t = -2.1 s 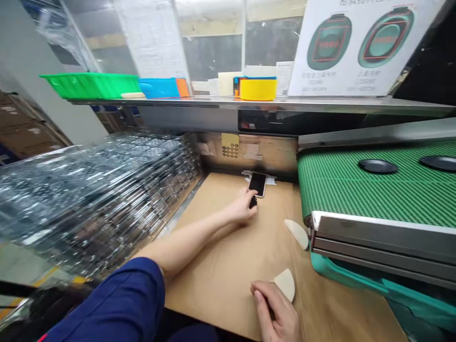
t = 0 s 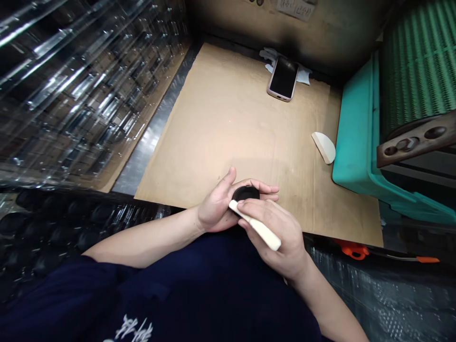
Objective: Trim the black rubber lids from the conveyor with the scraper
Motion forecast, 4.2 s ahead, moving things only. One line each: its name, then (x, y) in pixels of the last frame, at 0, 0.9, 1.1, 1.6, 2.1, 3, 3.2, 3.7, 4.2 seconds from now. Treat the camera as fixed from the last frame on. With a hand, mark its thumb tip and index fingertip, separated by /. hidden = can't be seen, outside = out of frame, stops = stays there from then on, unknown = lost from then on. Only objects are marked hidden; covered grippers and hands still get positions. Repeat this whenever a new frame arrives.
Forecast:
cream half-moon scraper: (256, 226) (253, 227) (251, 220) (266, 216) (273, 235) (277, 210) (262, 207) (257, 188) (256, 186)
left hand: (234, 164)/(269, 192) (226, 161)/(267, 189) (227, 163)/(266, 189) (241, 176)/(261, 178) (237, 168)/(266, 177) (237, 173)/(266, 170) (239, 175)/(265, 170) stops
right hand: (251, 218)/(242, 201) (249, 220)/(239, 204) (248, 218)/(237, 201) (255, 213)/(252, 197) (258, 236)/(263, 220) (265, 212)/(270, 202) (260, 206)/(259, 200) (259, 196)/(257, 187) (257, 194)/(255, 183)

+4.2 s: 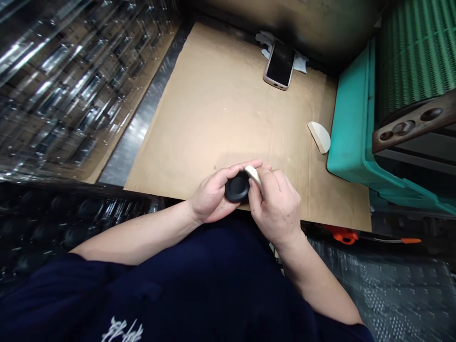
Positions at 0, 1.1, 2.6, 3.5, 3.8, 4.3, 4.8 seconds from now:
cream half-moon scraper: (254, 176) (235, 197) (231, 201) (237, 194) (243, 200) (284, 196) (246, 189)
left hand: (238, 166)/(262, 163) (233, 163)/(254, 168) (217, 148)/(258, 180) (239, 167)/(266, 167) (238, 165)/(265, 167) (224, 150)/(270, 165) (234, 156)/(271, 172)
right hand: (255, 183)/(252, 172) (235, 201)/(235, 191) (239, 204)/(233, 196) (248, 196)/(243, 190) (248, 200)/(244, 196) (276, 196)/(278, 185) (252, 195)/(246, 184)

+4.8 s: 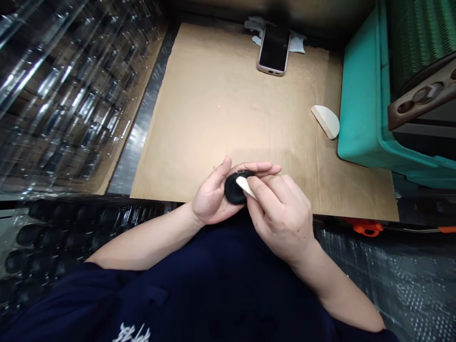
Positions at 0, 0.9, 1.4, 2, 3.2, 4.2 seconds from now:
black oval rubber lid: (237, 187) (240, 187) (241, 186) (244, 187) hidden (175, 112)
black oval rubber lid: hidden hidden hidden outside outside (303, 161)
cream half-moon scraper: (246, 187) (235, 208) (291, 181) (311, 184) (317, 183) (315, 179)
left hand: (230, 153)/(270, 166) (227, 154)/(266, 173) (232, 158)/(263, 162) (254, 201)/(256, 168) (237, 81)/(224, 44) (303, 173)/(308, 130)
right hand: (253, 192)/(246, 181) (244, 210)/(237, 206) (286, 181)/(285, 173) (307, 178)/(308, 172) (315, 184)/(311, 177) (314, 183)/(311, 170)

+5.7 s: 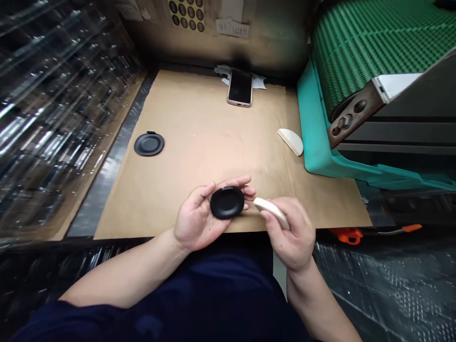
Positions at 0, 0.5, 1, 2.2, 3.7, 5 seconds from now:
black oval rubber lid: (227, 202) (225, 202) (222, 200) (217, 204) (221, 208) (215, 209)
cream half-moon scraper: (271, 211) (239, 204) (220, 221) (230, 226) (238, 199) (253, 215)
left hand: (216, 181)/(247, 180) (222, 185)/(245, 187) (207, 175)/(238, 190) (198, 172)/(232, 191) (221, 187)/(243, 187) (210, 184)/(241, 181)
right hand: (264, 213)/(265, 205) (242, 210)/(237, 206) (222, 219)/(221, 212) (228, 228)/(223, 218) (241, 204)/(239, 193) (256, 218)/(249, 208)

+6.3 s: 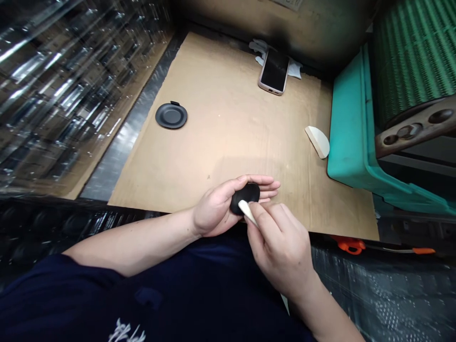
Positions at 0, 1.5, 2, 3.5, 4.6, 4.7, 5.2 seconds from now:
cream half-moon scraper: (247, 211) (275, 202) (257, 194) (239, 197) (226, 218) (238, 216) (236, 211)
left hand: (247, 177)/(274, 181) (238, 168)/(269, 176) (244, 176)/(269, 174) (231, 162)/(268, 185) (219, 161)/(262, 187) (219, 160)/(261, 187) (216, 167)/(259, 188)
right hand: (255, 213)/(250, 203) (270, 205)/(269, 190) (264, 202)/(258, 194) (247, 207)/(239, 194) (239, 225)/(229, 215) (244, 223)/(235, 213) (237, 214)/(235, 201)

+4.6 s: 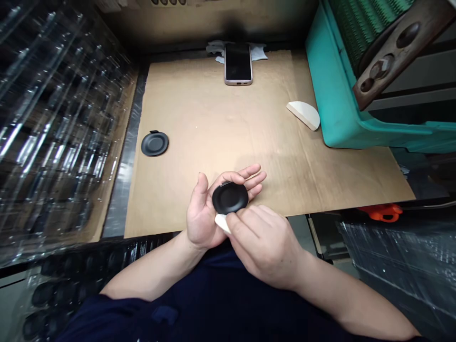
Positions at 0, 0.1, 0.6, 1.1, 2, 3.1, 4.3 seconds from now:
cream half-moon scraper: (223, 223) (235, 218) (229, 214) (271, 219) (214, 235) (277, 236) (294, 179)
left hand: (201, 172)/(242, 185) (200, 171)/(241, 184) (193, 180)/(240, 186) (196, 171)/(241, 183) (202, 169)/(245, 183) (221, 182)/(251, 176) (240, 206)/(227, 170)
right hand: (237, 227)/(226, 219) (241, 223)/(232, 216) (229, 217)/(226, 205) (258, 222)/(261, 210) (218, 262)/(194, 250) (263, 238)/(262, 220) (283, 180)/(283, 170)

